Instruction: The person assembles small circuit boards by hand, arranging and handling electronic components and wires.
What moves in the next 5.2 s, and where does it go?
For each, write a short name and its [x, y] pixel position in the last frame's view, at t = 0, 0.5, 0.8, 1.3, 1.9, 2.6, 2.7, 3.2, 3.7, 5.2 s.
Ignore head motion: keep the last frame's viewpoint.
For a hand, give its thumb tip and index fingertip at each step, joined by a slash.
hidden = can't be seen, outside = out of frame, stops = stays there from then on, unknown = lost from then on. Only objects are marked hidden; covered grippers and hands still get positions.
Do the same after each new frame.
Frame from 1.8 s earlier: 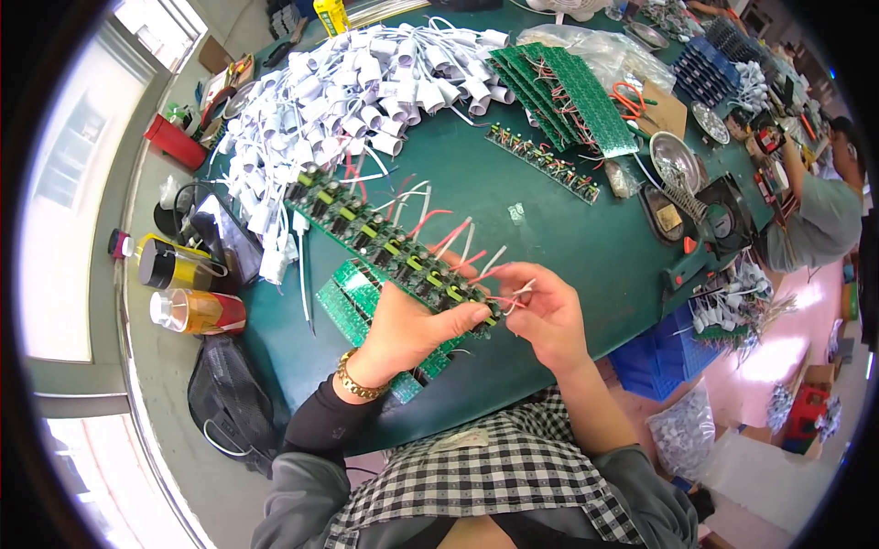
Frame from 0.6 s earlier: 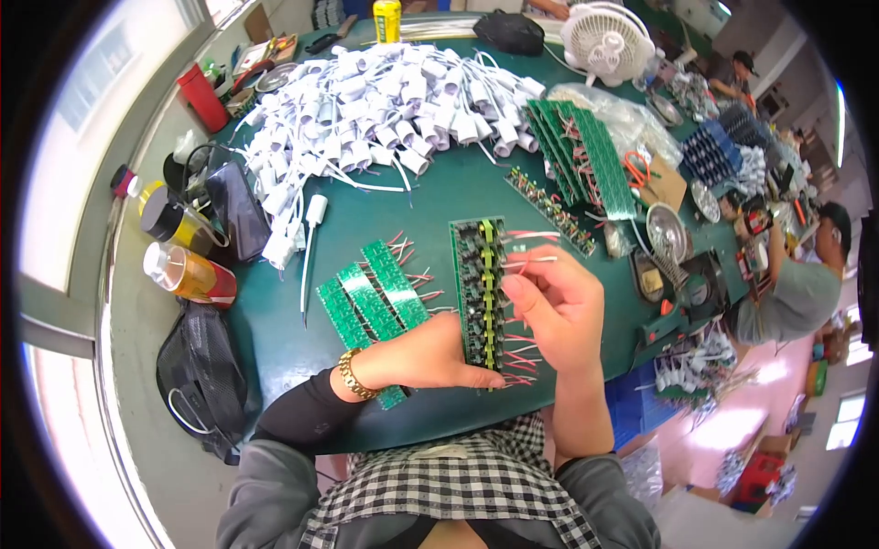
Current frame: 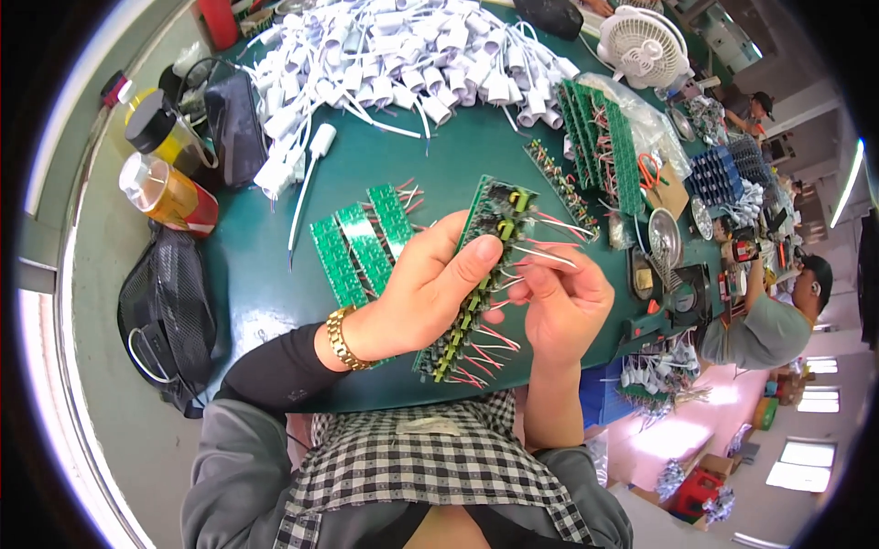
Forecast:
long green circuit board strip with wires: [477, 281] [464, 234] [432, 195] [428, 240] [445, 262] [450, 314] stops
long green circuit board strip with wires: [625, 158] [625, 158] [625, 158] [625, 158] [625, 158] [625, 158] [625, 158] [635, 153] [482, 125] [486, 154]
green circuit board panel section with wires: [615, 158] [615, 158] [615, 158] [615, 158] [615, 158] [615, 158] [615, 158] [629, 144] [446, 150] [349, 160]
left hand: [492, 241]/[515, 235] [477, 212]/[483, 203] [444, 235]/[485, 217] [441, 287]/[484, 263] [428, 202]/[444, 176] [428, 307]/[435, 243] [427, 306]/[434, 242] [425, 305]/[437, 241] [476, 196]/[475, 163] [358, 139]/[330, 126]
right hand: [529, 269]/[535, 255] [608, 272]/[613, 261] [551, 286]/[548, 276] [508, 285]/[506, 278] [447, 319]/[455, 285] [496, 327]/[511, 278] [577, 228]/[599, 199] [618, 160]/[645, 145] [447, 257]/[545, 127] [484, 140]/[475, 131]

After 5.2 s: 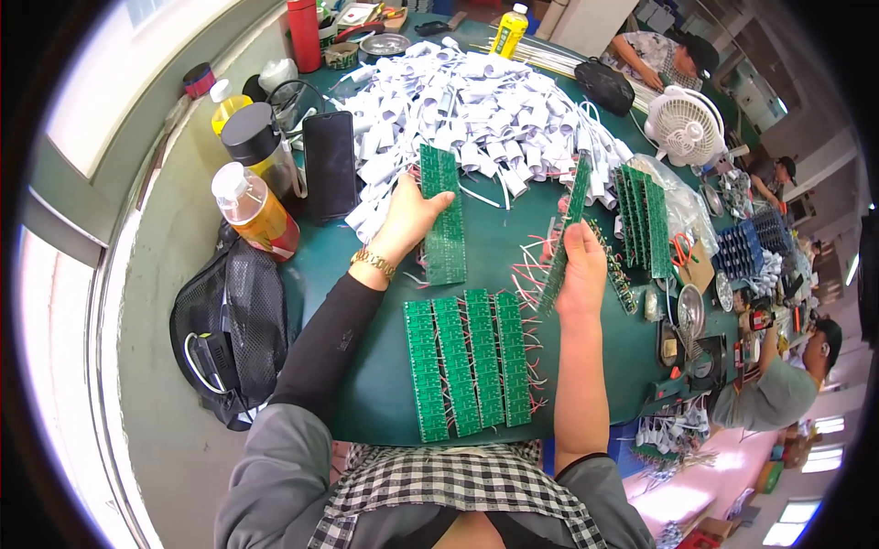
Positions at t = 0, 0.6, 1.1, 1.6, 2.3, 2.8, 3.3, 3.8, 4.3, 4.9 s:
long green circuit board strip with wires: [567, 236] [519, 282] [531, 281] [552, 278] [581, 283] [578, 292] [622, 309] [629, 315] [644, 322] [564, 344]
left hand: [449, 198]/[421, 179] [489, 182]/[493, 197] [485, 186]/[488, 201] [534, 242]/[533, 242] [542, 314]/[547, 323] [549, 320]/[549, 323] [542, 305]/[554, 304] [567, 362]/[550, 361] [553, 309]/[567, 324] [551, 309]/[545, 291]
right hand: [570, 225]/[560, 213] [539, 270]/[514, 251] [540, 278]/[531, 257] [561, 281]/[556, 260] [590, 290]/[584, 269] [579, 296]/[585, 278] [632, 306]/[627, 288] [636, 314]/[639, 296] [650, 333]/[664, 326] [570, 403]/[579, 382]

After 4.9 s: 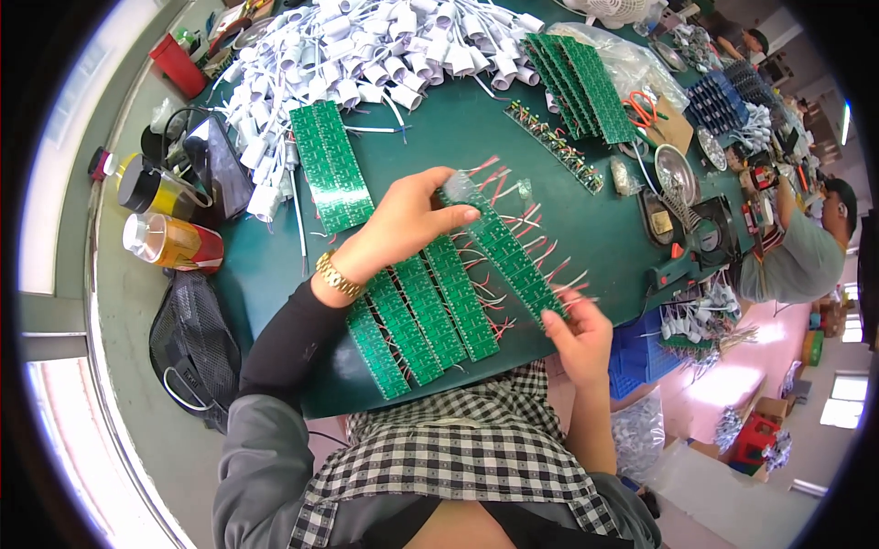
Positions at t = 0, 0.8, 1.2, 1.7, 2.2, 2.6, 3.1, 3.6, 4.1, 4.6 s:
long green circuit board strip with wires: [504, 250] [482, 266] [495, 304] stops
green circuit board panel section with wires: [330, 165] [330, 165] [332, 166] [324, 146] [334, 133] [340, 135] [331, 150] [337, 155] [349, 164] [327, 166]
left hand: [472, 214]/[462, 196] [452, 228]/[449, 194] [358, 166]/[318, 123] [305, 158]/[305, 84] [310, 112]/[328, 112] [355, 123]/[344, 120] [337, 145]/[335, 122] [329, 146]/[339, 126] [327, 128]/[329, 116] [295, 143]/[299, 106]
right hand: [545, 317]/[549, 290] [519, 331]/[531, 288] [547, 310]/[547, 296] [466, 182]/[456, 163] [348, 110]/[349, 117] [365, 92]/[344, 113] [331, 116]/[321, 124] [330, 123]/[321, 138] [348, 98]/[320, 126] [319, 98]/[302, 122]

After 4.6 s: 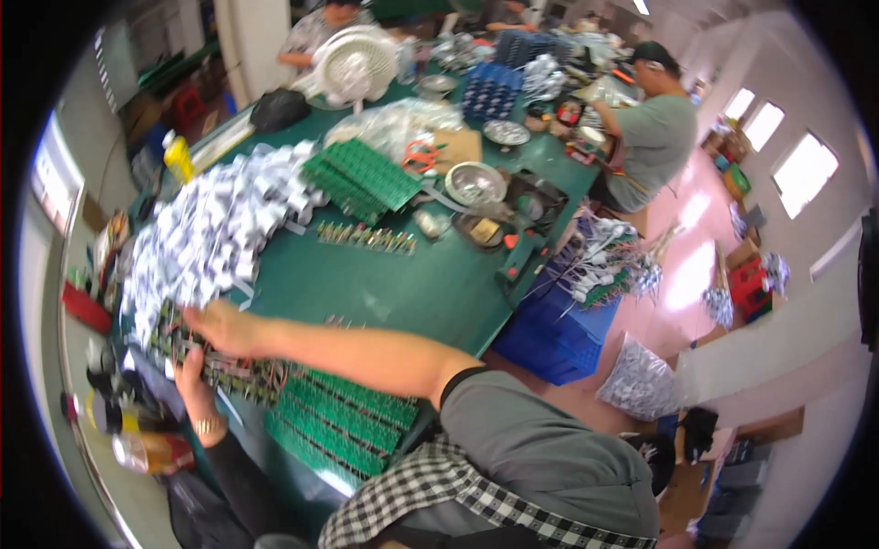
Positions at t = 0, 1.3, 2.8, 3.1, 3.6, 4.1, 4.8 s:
green circuit board panel section with wires: [220, 357] [275, 376] [258, 396] [256, 399] [254, 350] [242, 329] [255, 314]
short green circuit board piece with wires: hidden hidden hidden [242, 343] [244, 334] [238, 304] [174, 328]
left hand: [193, 351]/[183, 322] [285, 355]/[260, 322] [297, 363]/[284, 361] [275, 343]/[275, 343] [283, 348]/[278, 330] [250, 323]/[267, 330] [194, 332]/[209, 341]
right hand: [187, 317]/[188, 334] [255, 283]/[235, 324] [281, 288]/[261, 325] [275, 268]/[259, 325] [263, 241]/[257, 274] [256, 221]/[245, 259] [247, 265]/[247, 270]

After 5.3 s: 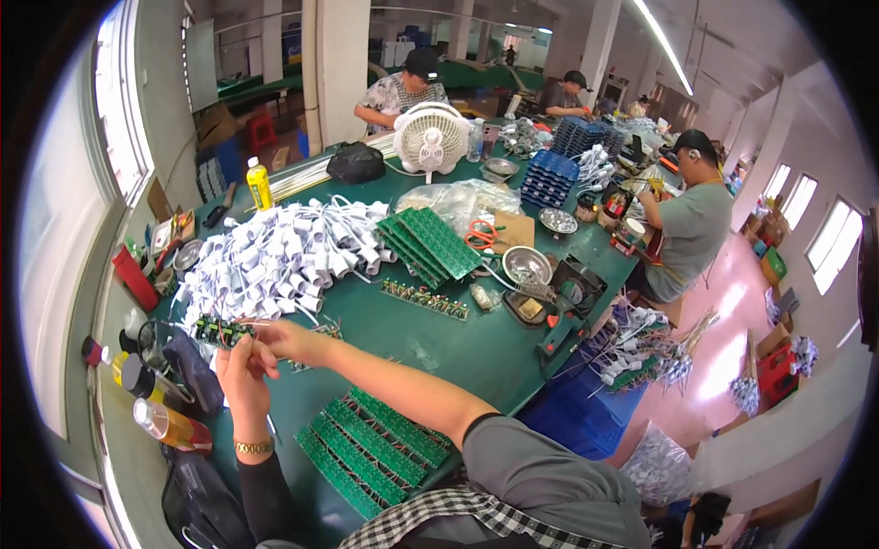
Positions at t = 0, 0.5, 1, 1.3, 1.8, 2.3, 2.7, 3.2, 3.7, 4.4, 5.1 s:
green circuit board panel section with wires: [313, 343] [313, 343] [313, 343] [313, 343] [313, 343] [313, 343] [313, 343] [313, 343] [313, 343] [308, 335] [309, 318]
short green circuit board piece with wires: [222, 332] [250, 329] [267, 336] [272, 344] [287, 356] [292, 355] [267, 360] [355, 353] [393, 357] stops
medium green circuit board strip with wires: hidden hidden hidden hidden hidden hidden [311, 356] [311, 356] [311, 356] [324, 350] [259, 337]
left hand: [242, 334]/[253, 339] [269, 343]/[274, 342] [301, 356]/[309, 371] [314, 357]/[321, 365] [305, 354]/[313, 356] [300, 359]/[304, 346] [272, 356]/[273, 343] [348, 366]/[344, 326] [423, 435]/[398, 379] [334, 361]/[321, 329] [248, 348]/[253, 318]
right hand: [261, 349]/[245, 333] [266, 378]/[252, 315] [285, 357]/[264, 313] [278, 342]/[270, 310] [284, 337]/[278, 332] [299, 323]/[299, 326] [372, 261]/[365, 274] [370, 349]/[367, 343] [412, 357]/[420, 340] [421, 349]/[425, 343] [302, 360]/[284, 321]

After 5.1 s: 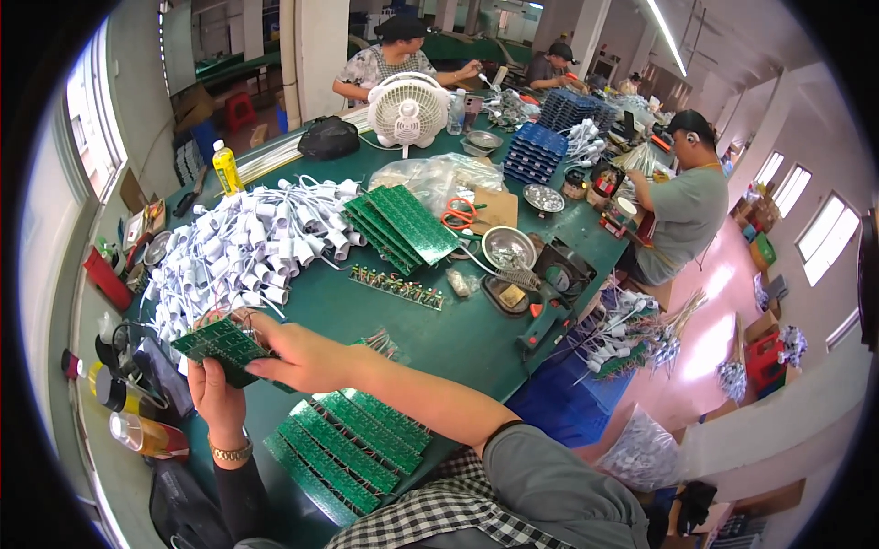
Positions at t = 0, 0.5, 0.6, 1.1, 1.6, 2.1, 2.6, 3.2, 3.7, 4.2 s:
green circuit board panel section with wires: [236, 347] [204, 351] [197, 354] [161, 375] [178, 367] [251, 337] [233, 372] stops
medium green circuit board strip with wires: [206, 354] [183, 350] [180, 346] [161, 366] [169, 363] [167, 347] [177, 353] [186, 348] [196, 346] [196, 354]
left hand: [202, 361]/[205, 327] [185, 351]/[190, 316] [190, 347]/[190, 320] [183, 346]/[185, 325] [196, 342]/[193, 330] [161, 325]/[174, 309] [168, 325]/[187, 312] [192, 320]/[201, 342] [209, 323]/[206, 343] [196, 322]/[207, 341]
right hand: [254, 374]/[234, 330] [211, 362]/[200, 344] [205, 359]/[188, 344] [202, 356]/[194, 342] [208, 348]/[203, 336] [240, 320]/[246, 317] [200, 319]/[192, 320] [211, 348]/[217, 344] [226, 339]/[225, 343] [209, 308]/[212, 304]

